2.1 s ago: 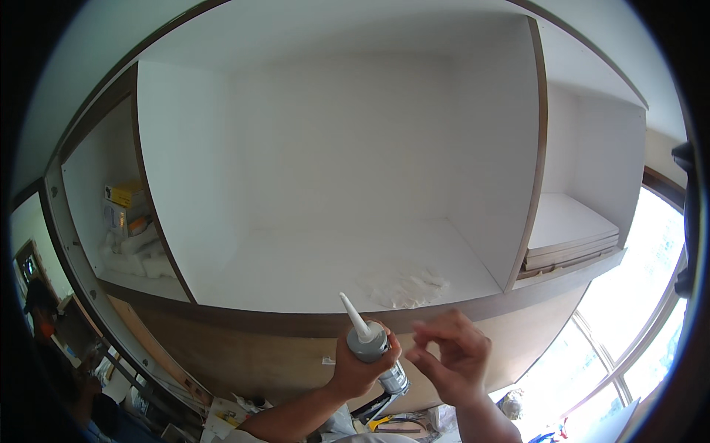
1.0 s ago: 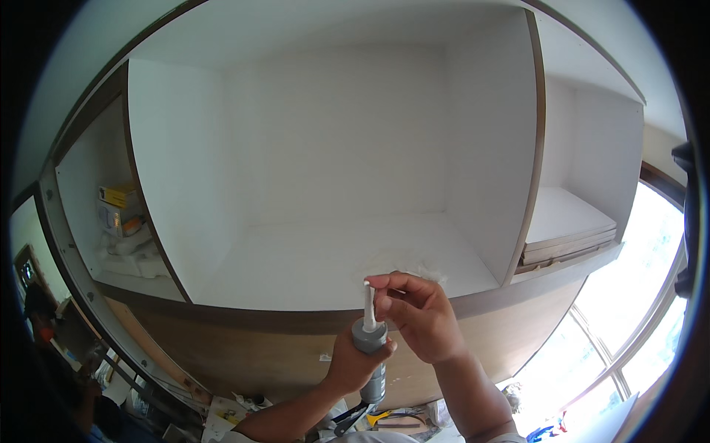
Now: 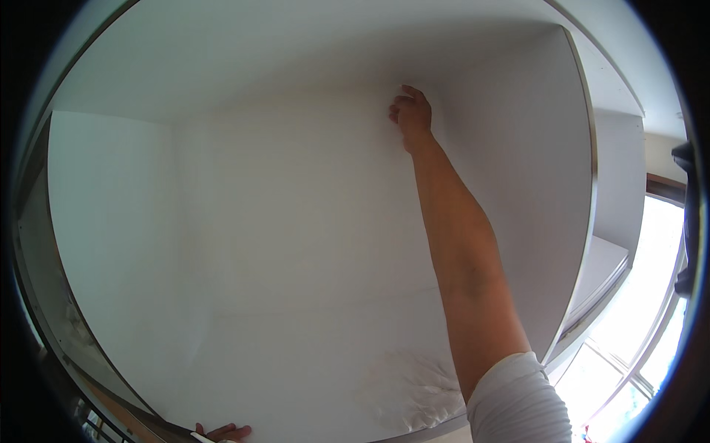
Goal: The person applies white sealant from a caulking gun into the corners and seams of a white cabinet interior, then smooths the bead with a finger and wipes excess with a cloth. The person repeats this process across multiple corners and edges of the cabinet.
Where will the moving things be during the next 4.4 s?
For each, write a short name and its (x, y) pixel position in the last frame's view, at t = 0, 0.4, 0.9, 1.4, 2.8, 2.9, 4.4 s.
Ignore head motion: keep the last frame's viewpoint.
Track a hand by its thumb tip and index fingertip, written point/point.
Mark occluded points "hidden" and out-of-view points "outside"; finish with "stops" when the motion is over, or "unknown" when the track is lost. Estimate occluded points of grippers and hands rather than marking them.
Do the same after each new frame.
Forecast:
right hand: (398, 101)/(401, 88) (402, 99)/(403, 88) (393, 105)/(407, 88) (383, 108)/(408, 87) (325, 119)/(334, 91) (333, 116)/(342, 90) (337, 104)/(382, 90)

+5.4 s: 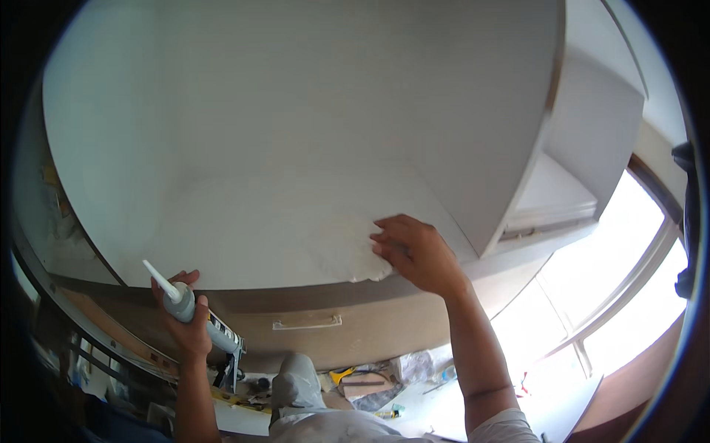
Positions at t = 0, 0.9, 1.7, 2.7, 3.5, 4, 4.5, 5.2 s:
grey caulking gun with sealant tube: (200, 319) (182, 322) (205, 322) (199, 331) (303, 374) (262, 401) (279, 410) (279, 363)
white wiping cloth: (352, 249) (342, 254) (387, 262) (361, 254) stops
left hand: (199, 299)/(176, 271) (152, 282)/(152, 261) (183, 288)/(184, 273) (199, 296)/(186, 290) (224, 365)/(244, 338) (179, 381)/(194, 357) (218, 431)/(215, 400) (249, 369)/(229, 346)
right hand: (375, 248)/(376, 232) (367, 258)/(367, 232) (379, 247)/(388, 224) (431, 269)/(419, 264) (402, 427)/(376, 436) outside outside (340, 399)/(344, 416)

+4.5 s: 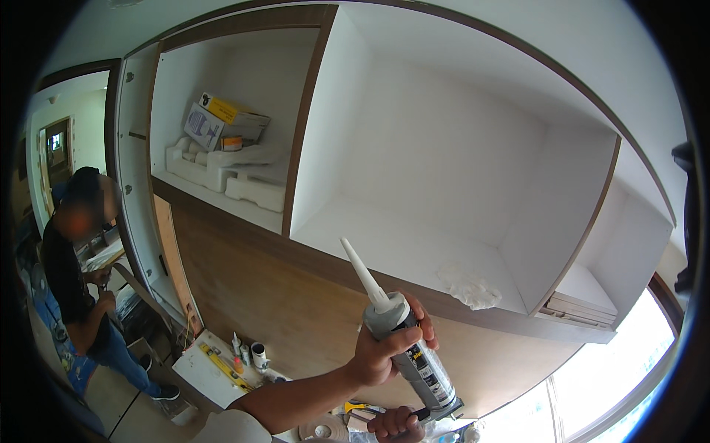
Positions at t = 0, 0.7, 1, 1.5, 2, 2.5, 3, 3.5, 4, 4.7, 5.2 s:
grey caulking gun with sealant tube: (413, 354) (409, 331) (397, 319) (408, 318) (400, 317) (380, 316) (360, 295) (355, 290) (357, 286) (361, 285) (354, 289)
left hand: (416, 333)/(418, 315) (426, 311)/(414, 296) (417, 294)/(405, 283) (427, 304)/(413, 290) (422, 307)/(409, 289) (402, 294)/(388, 289) (372, 289)/(365, 266) (367, 291)/(363, 264) (370, 291)/(363, 260) (375, 290)/(368, 263) (363, 291)/(354, 259)
right hand: (414, 416)/(404, 428) (415, 384)/(405, 403) (394, 377)/(382, 387) (440, 286)/(446, 265) (420, 265)/(421, 248) (430, 241)/(426, 225) (514, 147)/(521, 140) (529, 128)/(542, 120) (531, 124)/(545, 118) (521, 123)/(540, 116) (507, 116)/(520, 107)

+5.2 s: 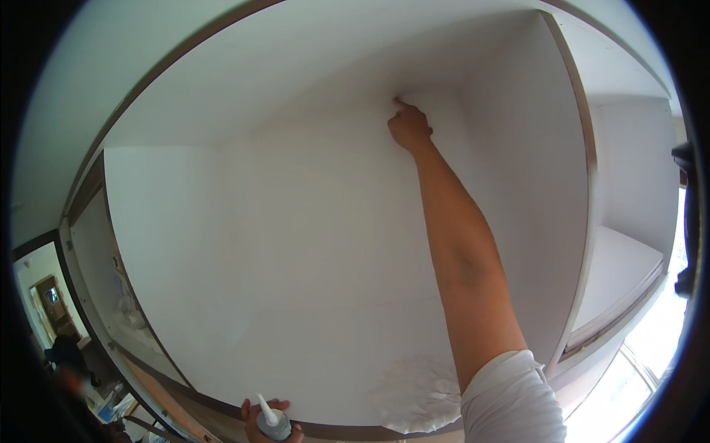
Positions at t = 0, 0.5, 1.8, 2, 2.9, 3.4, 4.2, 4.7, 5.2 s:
grey caulking gun with sealant tube: (276, 429) (275, 428) (283, 433) (284, 431) (293, 429) (292, 428) (287, 427) (290, 422) (292, 422)
white wiping cloth: (419, 395) (419, 395) (419, 395) (419, 395) (408, 395) (409, 396) (411, 419) (415, 403) (359, 385)
left hand: (294, 425)/(262, 399) (294, 425)/(261, 398) (301, 425)/(284, 407) (304, 422)/(287, 404) (308, 419)/(288, 399) stops
right hand: (397, 121)/(410, 98) (431, 104)/(451, 93) (357, 146)/(365, 120) (353, 202)/(342, 175) (426, 387)/(435, 382) (422, 397)/(424, 383) (349, 330)/(341, 287) (384, 382)/(383, 372) (360, 375)/(355, 345)

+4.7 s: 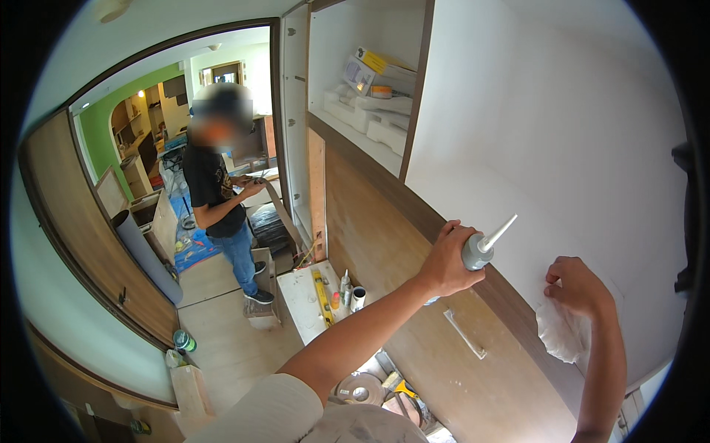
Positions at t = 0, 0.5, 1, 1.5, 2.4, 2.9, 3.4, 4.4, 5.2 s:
grey caulking gun with sealant tube: (464, 264) (464, 264) (461, 270) (463, 269) (434, 251) (453, 256) (453, 253) (446, 254) (446, 256)
white wiping cloth: (564, 323) (542, 276) (582, 195) (540, 252) (536, 260) (548, 262) (539, 257) (536, 248) (534, 252)
left hand: (482, 268)/(482, 239) (481, 269)/(482, 240) (476, 280)/(483, 244) (474, 280)/(486, 246) (451, 242)/(457, 220) (461, 264)/(465, 226) (463, 263)/(467, 227) stops
right hand: (550, 291)/(553, 284) (539, 271)/(547, 248) (584, 197)/(597, 195) (551, 251)/(557, 240) (548, 240)/(557, 233) (565, 259)/(573, 246) (546, 255)/(552, 236) (543, 265)/(552, 238) (548, 262)/(555, 244)

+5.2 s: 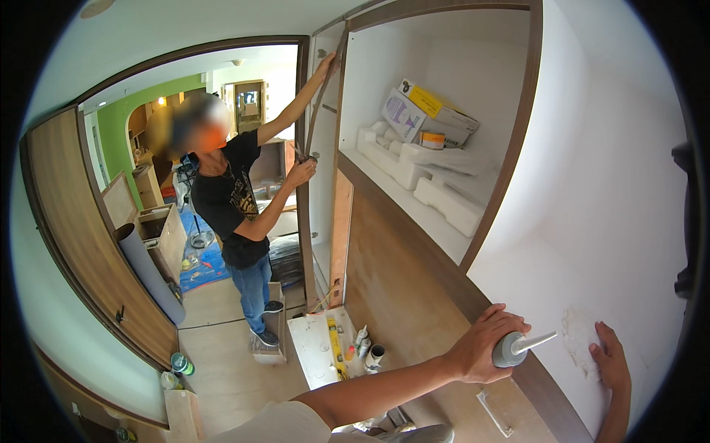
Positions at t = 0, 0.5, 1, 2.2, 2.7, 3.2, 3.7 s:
right hand: (592, 350)/(599, 327) (597, 355)/(604, 331) (654, 359)/(684, 273) (580, 365)/(589, 344) stops

